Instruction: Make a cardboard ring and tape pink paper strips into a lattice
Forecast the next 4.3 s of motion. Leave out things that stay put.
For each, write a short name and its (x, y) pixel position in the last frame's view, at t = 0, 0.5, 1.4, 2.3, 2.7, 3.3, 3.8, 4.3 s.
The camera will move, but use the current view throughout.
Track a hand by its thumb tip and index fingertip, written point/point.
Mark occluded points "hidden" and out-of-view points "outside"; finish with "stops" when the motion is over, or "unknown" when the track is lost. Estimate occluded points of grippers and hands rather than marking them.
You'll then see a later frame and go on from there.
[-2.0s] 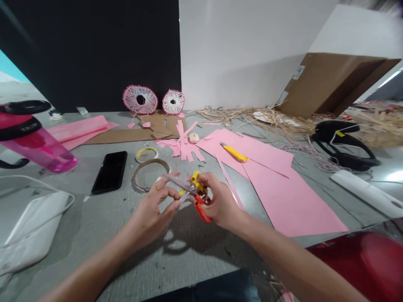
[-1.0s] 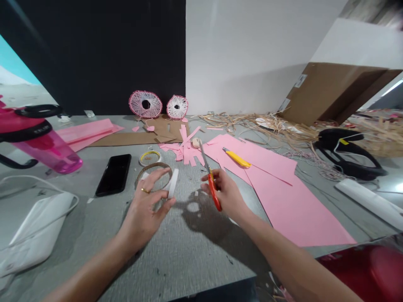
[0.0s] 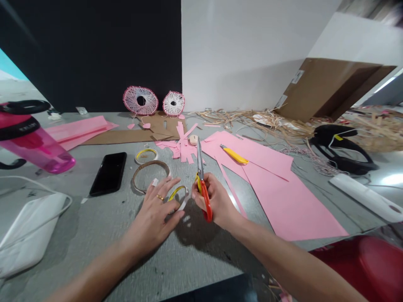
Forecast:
red and yellow scissors: (201, 178) (196, 182) (203, 191) (199, 193) (200, 194) (204, 198) (206, 204) (209, 212)
white tape roll with yellow core: (178, 196) (172, 200) (165, 197) (173, 202) (173, 202) (176, 200) (182, 206) (185, 212)
small white tape pieces: (155, 182) (157, 176) (160, 168) (165, 171) (165, 171) (165, 171) (173, 173) (177, 175)
left hand: (180, 210)/(175, 218) (181, 197)/(184, 196) (168, 179)/(169, 183) (170, 186)/(171, 188) (172, 186)/(172, 188) (168, 188)/(178, 188) (160, 187)/(185, 187) (159, 187)/(188, 195)
right hand: (190, 197)/(198, 186) (189, 198)/(195, 185) (200, 206)/(204, 188) (198, 208)/(202, 192) (201, 206)/(204, 194) (204, 209)/(212, 199) (208, 225)/(213, 208) (217, 241)/(215, 226)

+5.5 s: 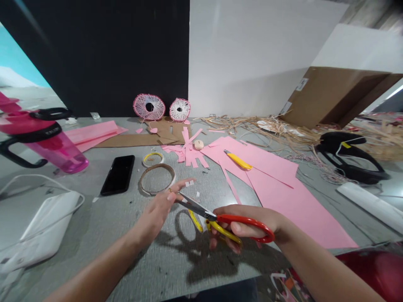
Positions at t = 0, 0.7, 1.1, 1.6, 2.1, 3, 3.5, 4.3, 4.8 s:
red and yellow scissors: (213, 217) (214, 222) (235, 213) (204, 183) (199, 187) (206, 181) (226, 202) (214, 203) (215, 203)
white tape roll with yellow core: (196, 220) (194, 221) (189, 211) (191, 213) (191, 215) (184, 214) (183, 200) (182, 206) (182, 206)
small white tape pieces: (189, 183) (190, 188) (182, 188) (185, 190) (185, 191) (183, 192) (177, 186) stops
left hand: (176, 192)/(190, 208) (185, 200)/(193, 210) (182, 193)/(190, 196) (190, 201)/(192, 199) (192, 200)/(194, 201) (194, 200)/(189, 205) (187, 195)/(184, 200) (187, 198)/(186, 200) (186, 199)/(185, 203)
right hand: (231, 230)/(219, 241) (220, 261)/(219, 235) (241, 253)/(230, 221) (197, 194)/(202, 181) (194, 199)/(197, 186) (193, 194)/(201, 183) (222, 217)/(227, 200) (212, 222)/(216, 202) (212, 219)/(216, 201)

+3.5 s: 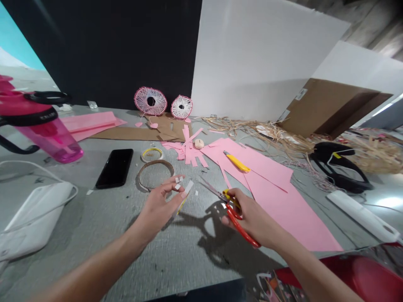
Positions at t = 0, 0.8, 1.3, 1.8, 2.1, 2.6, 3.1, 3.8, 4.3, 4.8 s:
red and yellow scissors: (225, 201) (213, 202) (214, 202) (214, 203) (222, 200) (219, 189) (205, 188) (211, 189) (205, 198) (205, 202)
white tape roll with yellow core: (184, 197) (183, 203) (182, 203) (183, 203) (181, 202) (190, 199) (194, 196) (198, 201) stops
left hand: (188, 192)/(184, 197) (187, 195)/(186, 198) (186, 196)/(185, 201) (187, 196)/(186, 199) (186, 193)/(189, 197) (187, 194)/(193, 192) (183, 189)/(190, 187) unknown
right hand: (221, 217)/(225, 200) (210, 221)/(215, 201) (210, 218)/(214, 201) (210, 218)/(218, 205) (218, 213)/(226, 204) (206, 202)/(216, 193) (198, 202)/(205, 193) (214, 200)/(217, 188) (208, 209)/(211, 199) (207, 215)/(210, 201)

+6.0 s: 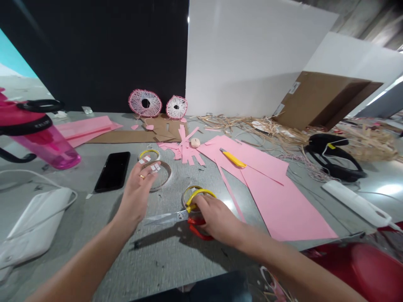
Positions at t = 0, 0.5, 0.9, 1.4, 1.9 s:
red and yellow scissors: (186, 215) (185, 222) (170, 234) (174, 232) (198, 207)
small white tape pieces: (152, 165) (169, 175) (165, 172) (166, 176) (152, 166)
left hand: (160, 170)/(153, 159) (174, 180)/(159, 159) (175, 183)/(158, 157) (174, 182)/(171, 170) (156, 169)/(157, 165)
right hand: (199, 220)/(193, 210) (197, 212)/(192, 216) (183, 219)/(178, 221) (189, 216)/(182, 216) (210, 197)/(206, 199)

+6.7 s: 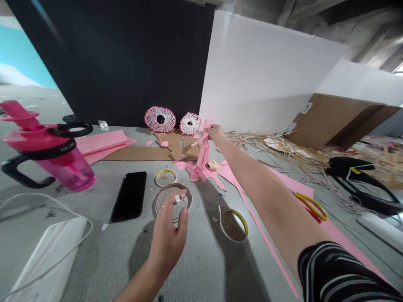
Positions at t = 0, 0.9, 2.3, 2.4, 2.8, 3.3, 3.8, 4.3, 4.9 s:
white tape roll with yellow core: (234, 225) (234, 225) (234, 225) (234, 225) (251, 212) (251, 191) (241, 167) stops
bunch of pink paper strips: (204, 146) (270, 91) (233, 250) (232, 251) (237, 253) stops
long pink paper strip: hidden hidden (217, 239) (218, 239) (234, 251) (234, 251) (234, 251) (233, 204) (228, 293)
small white tape pieces: (180, 198) (178, 196) (152, 179) (153, 180) (158, 181) (168, 187) (174, 188) (175, 193) (197, 198)
left hand: (183, 207)/(186, 194) (181, 203)/(182, 191) (156, 185)/(152, 175) unknown
right hand: (202, 129)/(204, 130) (269, 116)/(273, 117) (223, 248)/(220, 242) (224, 246)/(222, 235) (252, 217)/(247, 213) (250, 198)/(245, 197) (218, 199)/(220, 203) (231, 206)/(237, 218) (205, 248)/(204, 240)

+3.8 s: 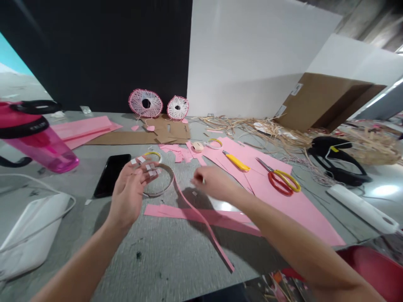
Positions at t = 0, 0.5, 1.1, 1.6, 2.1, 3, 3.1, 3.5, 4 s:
long pink paper strip: (201, 218) (203, 177) (192, 248) (193, 242) (178, 242) (182, 246) (178, 246) (166, 254) (168, 251)
small white tape pieces: (145, 164) (148, 170) (170, 174) (183, 181) (180, 183) (187, 189) (186, 189) (189, 205) (188, 200)
left hand: (143, 168)/(144, 161) (151, 169)/(152, 164) (160, 180)/(171, 173) (172, 193)/(183, 185) (171, 187)/(182, 185) (182, 196)/(192, 191) (182, 195)/(192, 195) (190, 202)/(201, 218) (186, 196)/(191, 210)
right hand: (194, 176)/(197, 180) (203, 181)/(207, 190) (177, 217)/(179, 211) (172, 211)/(174, 217) (196, 186)/(193, 191) (191, 196)/(187, 199) (194, 191)/(190, 198) (194, 208)/(187, 213) (195, 200)/(189, 204)

